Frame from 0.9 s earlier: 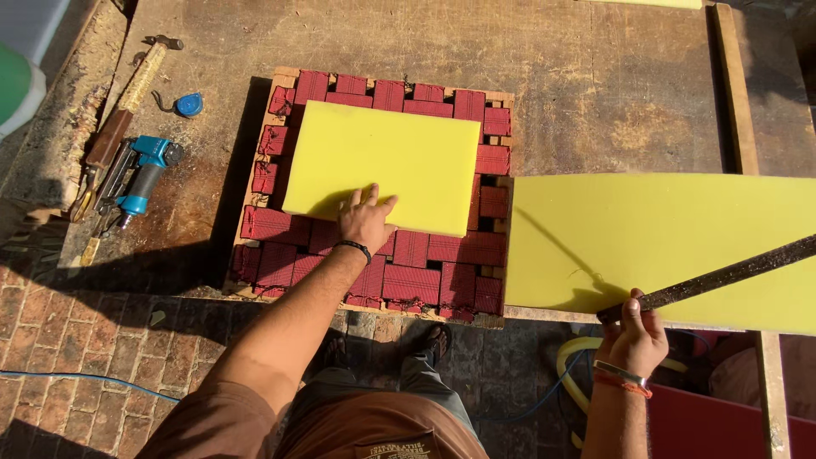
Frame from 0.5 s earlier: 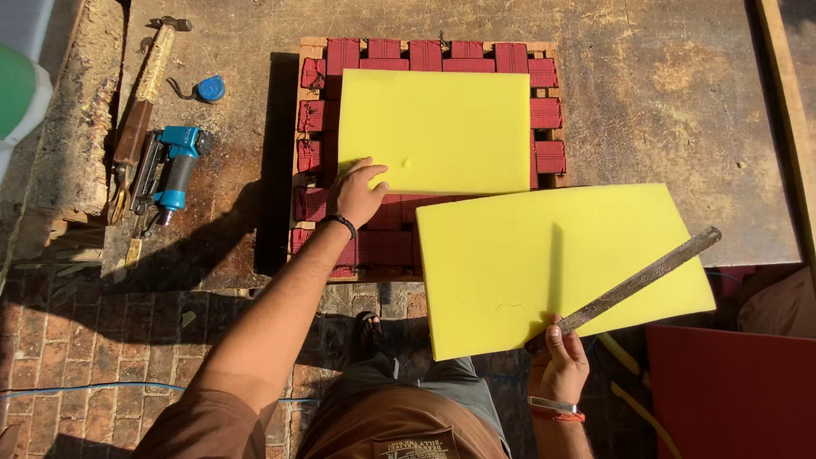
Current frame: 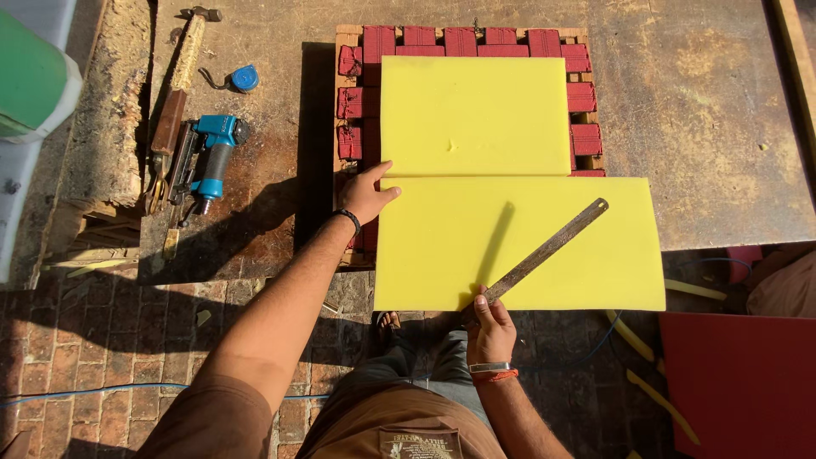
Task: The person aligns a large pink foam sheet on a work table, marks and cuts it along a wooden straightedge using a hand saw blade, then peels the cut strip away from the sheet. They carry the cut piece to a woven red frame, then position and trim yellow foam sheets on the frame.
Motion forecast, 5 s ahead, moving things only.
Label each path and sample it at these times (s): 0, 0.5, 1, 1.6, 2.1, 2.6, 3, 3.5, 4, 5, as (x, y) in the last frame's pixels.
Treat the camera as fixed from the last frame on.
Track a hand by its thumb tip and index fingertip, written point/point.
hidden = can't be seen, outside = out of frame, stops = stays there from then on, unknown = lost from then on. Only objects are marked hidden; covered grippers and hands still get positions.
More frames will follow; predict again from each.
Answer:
metal saw blade: (541, 254) (503, 246) (666, 286) (793, 256) outside outside outside outside outside outside
long rectangular yellow foam sheet: (518, 244) (506, 242) (547, 268) (688, 133) stops
left hand: (398, 189)/(390, 159) (390, 194)/(383, 162) (416, 184)/(402, 170) (591, 236)/(593, 219) (689, 414)/(691, 411) outside outside outside outside outside
right hand: (481, 298)/(480, 288) (471, 298)/(466, 289) (591, 318)/(585, 307) (703, 275)/(695, 260) outside outside outside outside outside outside

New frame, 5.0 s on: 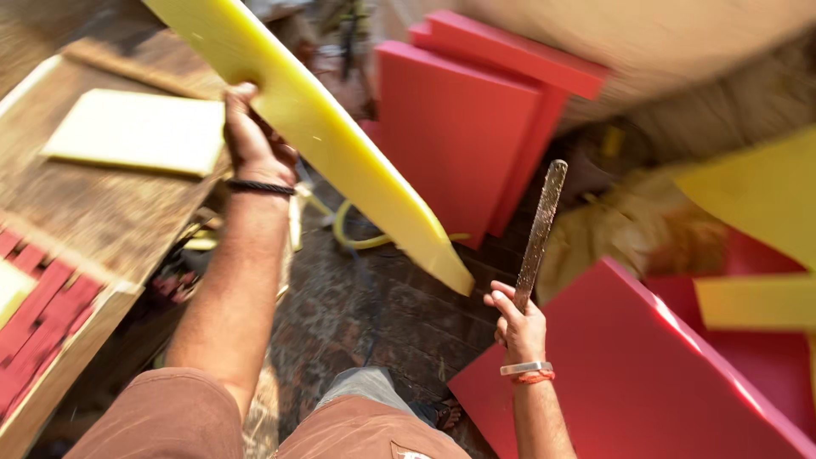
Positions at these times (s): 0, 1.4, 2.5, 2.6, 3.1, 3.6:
metal saw blade: (539, 238) (85, 236) (101, 282) (85, 278) (124, 299) (142, 309)
long yellow foam strip: (319, 134) (74, 254) (112, 245) (113, 244) (120, 246) (136, 241)
left hand: (248, 82)/(262, 84) outside (100, 290)/(83, 280) (100, 290)/(81, 282) (109, 296)/(97, 273) (105, 310)/(123, 279)
right hand: (497, 297)/(497, 288) (116, 238)/(134, 220) (130, 304)/(136, 294) (119, 303)/(120, 287) (148, 318)/(139, 303) (184, 337)/(169, 318)

